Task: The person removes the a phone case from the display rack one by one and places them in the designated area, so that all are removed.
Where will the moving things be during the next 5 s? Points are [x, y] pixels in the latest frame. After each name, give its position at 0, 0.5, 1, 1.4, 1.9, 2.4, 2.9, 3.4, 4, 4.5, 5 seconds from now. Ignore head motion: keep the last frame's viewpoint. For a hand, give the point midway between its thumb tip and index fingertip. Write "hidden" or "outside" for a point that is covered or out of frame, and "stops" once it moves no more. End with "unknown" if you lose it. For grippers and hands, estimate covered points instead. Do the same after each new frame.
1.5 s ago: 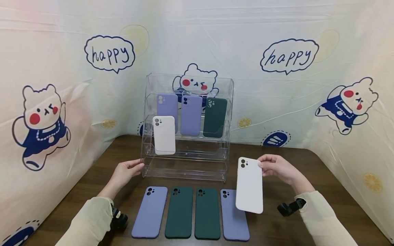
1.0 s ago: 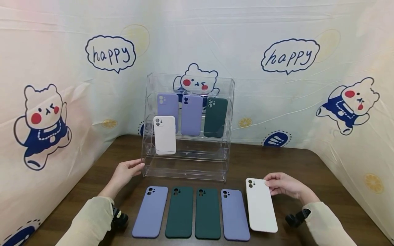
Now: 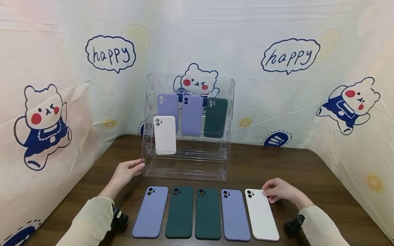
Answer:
white phone case: [165, 135] [165, 135] [165, 135] [165, 135] [165, 135] [165, 135] [165, 135] [165, 135] [165, 137] [167, 132] [175, 133]
right hand: [256, 194] [256, 194] [254, 175] [238, 154] [212, 132] [190, 121] [170, 122] [166, 121] [166, 124] [170, 120] [180, 118]

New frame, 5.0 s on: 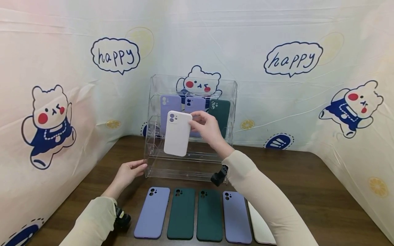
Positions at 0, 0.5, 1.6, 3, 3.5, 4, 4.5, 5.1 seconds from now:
white phone case: [177, 134] [201, 140] [257, 168] [291, 217] stops
right hand: [183, 119] [209, 123] [263, 149] [285, 197] [285, 199] [286, 195] [283, 161] [264, 115]

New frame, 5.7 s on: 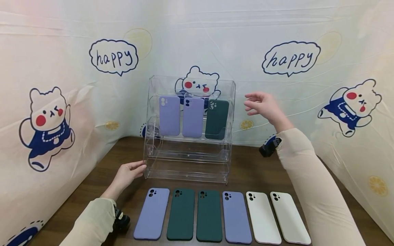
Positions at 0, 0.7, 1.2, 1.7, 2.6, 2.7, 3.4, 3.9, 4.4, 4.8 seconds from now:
dark green phone case: [217, 120] [217, 120] [217, 120] [217, 121] [232, 108] [236, 111] [255, 146] [256, 166] [253, 169] [252, 171]
right hand: [239, 99] [221, 104] [220, 108] [222, 108] [241, 96] [244, 99] [261, 131] [259, 151] [254, 157] [252, 159]

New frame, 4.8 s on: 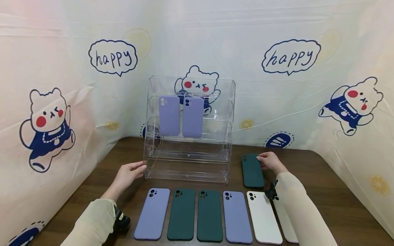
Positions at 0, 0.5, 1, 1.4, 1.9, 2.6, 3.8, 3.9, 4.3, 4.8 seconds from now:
right hand: [253, 158] [253, 162] [255, 164] [256, 155] [256, 134] [230, 105] [195, 116] [195, 116] [194, 116] [192, 119]

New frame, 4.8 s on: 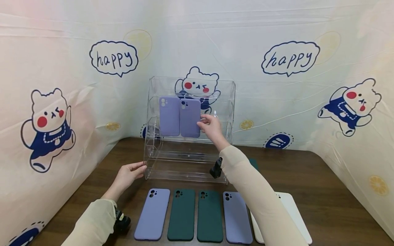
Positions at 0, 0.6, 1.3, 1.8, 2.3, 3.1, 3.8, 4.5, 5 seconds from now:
purple phone case: [190, 118] [198, 113] [221, 111] [245, 120] [263, 141] [273, 171] stops
right hand: [192, 119] [200, 116] [223, 115] [248, 124] [268, 144] [276, 171] [277, 176] [274, 162] [261, 136]

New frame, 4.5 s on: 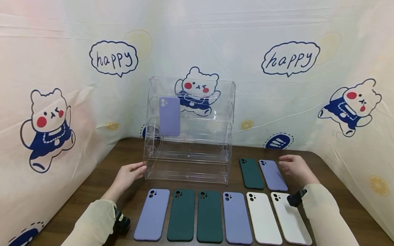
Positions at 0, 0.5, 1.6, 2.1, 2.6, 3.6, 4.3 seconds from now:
purple phone case: [169, 117] [169, 117] [169, 117] [169, 117] [169, 116] [169, 117] [182, 107]
right hand: [274, 162] [261, 136] [195, 113] [177, 118] [173, 121] [170, 122] [184, 113]

